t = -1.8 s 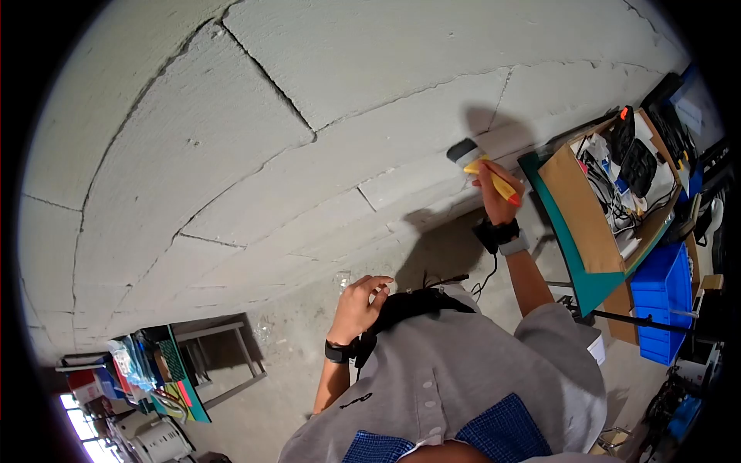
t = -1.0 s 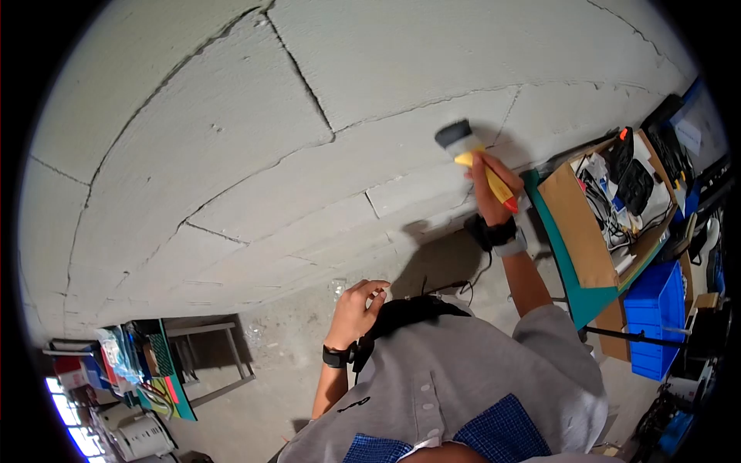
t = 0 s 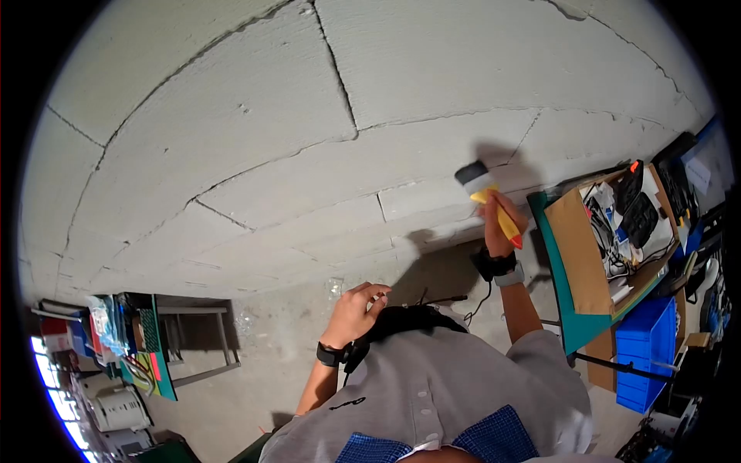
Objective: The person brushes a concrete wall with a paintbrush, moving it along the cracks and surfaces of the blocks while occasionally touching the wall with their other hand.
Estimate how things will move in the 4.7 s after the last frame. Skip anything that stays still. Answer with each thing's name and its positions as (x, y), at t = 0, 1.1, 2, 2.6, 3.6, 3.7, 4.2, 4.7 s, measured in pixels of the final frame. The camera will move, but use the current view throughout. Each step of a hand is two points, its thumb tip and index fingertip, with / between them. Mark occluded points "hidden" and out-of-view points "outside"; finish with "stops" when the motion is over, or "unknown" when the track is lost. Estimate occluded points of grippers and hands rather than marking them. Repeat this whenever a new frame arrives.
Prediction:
yellow-handled paintbrush: (486, 197) (486, 159) (469, 190) (473, 192) (465, 170) (460, 174) (453, 192) (444, 204)
left hand: (384, 297)/(388, 288) (381, 298)/(386, 290) (381, 298)/(386, 289) (378, 299)/(383, 290) (362, 300)/(366, 292) (355, 301)/(359, 293) (299, 315)/(304, 308) (263, 323)/(268, 317)
right hand: (489, 193)/(488, 187) (483, 164)/(487, 150) (472, 188)/(470, 180) (475, 190)/(474, 183) (466, 172)/(464, 162) (460, 176)/(460, 168) (458, 185)/(457, 178) (448, 190)/(449, 186)

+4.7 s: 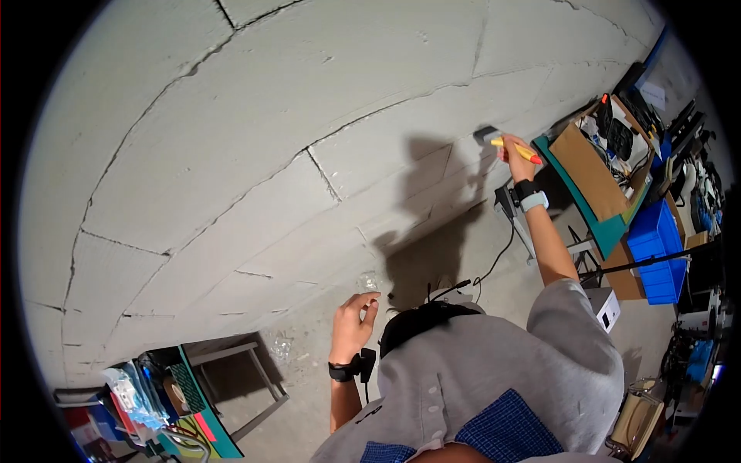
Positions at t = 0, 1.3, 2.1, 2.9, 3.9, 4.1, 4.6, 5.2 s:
yellow-handled paintbrush: (505, 144) (517, 147) (519, 114) (532, 100) (504, 144) (513, 131) (505, 134) (502, 146)
left hand: (376, 301)/(378, 292) (463, 220)/(464, 215) (426, 246)/(428, 239) (404, 261)/(407, 253) (422, 259)/(425, 252) (426, 260)/(429, 254) (431, 256)/(433, 249) (432, 256)/(434, 249)
right hand: (507, 131)/(503, 129) (518, 141)/(513, 138) (517, 111)/(526, 114) (531, 99)/(531, 92) (507, 137)/(504, 131) (518, 129)/(513, 120) (509, 132)/(506, 124) (505, 140)/(502, 132)

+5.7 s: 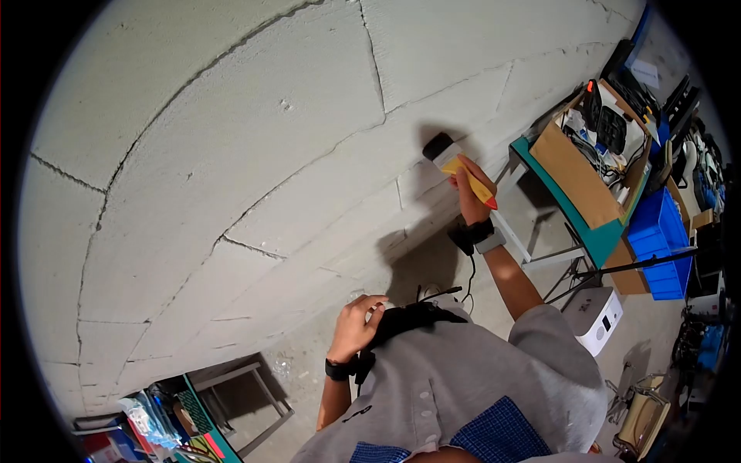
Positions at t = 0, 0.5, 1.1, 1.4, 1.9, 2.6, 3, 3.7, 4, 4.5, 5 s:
yellow-handled paintbrush: (457, 168) (469, 173) (447, 163) (436, 157) (436, 175) (444, 166) (443, 165) (445, 178) (445, 170) (445, 179) (452, 190)
left hand: (381, 304)/(385, 296) (384, 296)/(387, 286) (376, 293)/(379, 284) (362, 302)/(366, 293) (341, 323)/(344, 315) (368, 316)/(372, 308) (389, 307)/(392, 298) (402, 292)/(403, 283) (403, 289)/(404, 280) (394, 288)/(396, 280) (385, 295)/(387, 287)
right hand: (461, 164)/(458, 154) (473, 162)/(469, 155) (449, 152)/(445, 144) (445, 149)/(439, 141) (438, 160)/(436, 153) (444, 163)/(443, 150) (441, 166)/(440, 154) (444, 176)/(443, 164) (444, 170)/(444, 157) (443, 176)/(443, 165) (449, 184)/(449, 175)

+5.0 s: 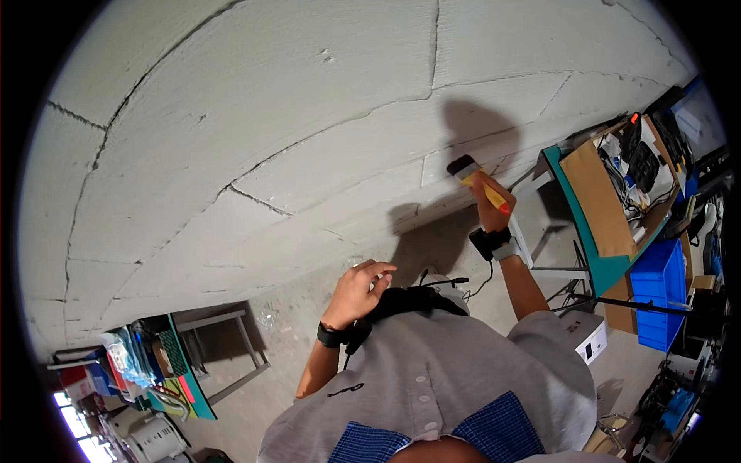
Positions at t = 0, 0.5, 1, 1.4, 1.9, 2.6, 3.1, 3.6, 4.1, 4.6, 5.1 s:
yellow-handled paintbrush: (478, 183) (457, 158) (451, 162) (454, 158) (454, 170) (457, 160) (461, 171) (466, 177) (459, 172) (459, 181) (450, 166)
left hand: (388, 275)/(392, 266) (348, 287)/(353, 278) (315, 303)/(321, 296) (304, 310)/(309, 302) (319, 303)/(324, 296) (373, 285)/(379, 279) (362, 274)/(367, 267) (352, 271)/(357, 263) (355, 276)/(360, 269) (357, 274)/(362, 267) (339, 272)/(345, 264)
right hand: (476, 175)/(478, 166) (462, 150)/(462, 137) (454, 147)/(456, 137) (459, 144)/(460, 134) (456, 159)/(454, 147) (461, 157)/(463, 147) (466, 166)/(467, 155) (468, 169)/(468, 159) (460, 169)/(460, 158) (462, 175)/(463, 168) (451, 160)/(449, 147)

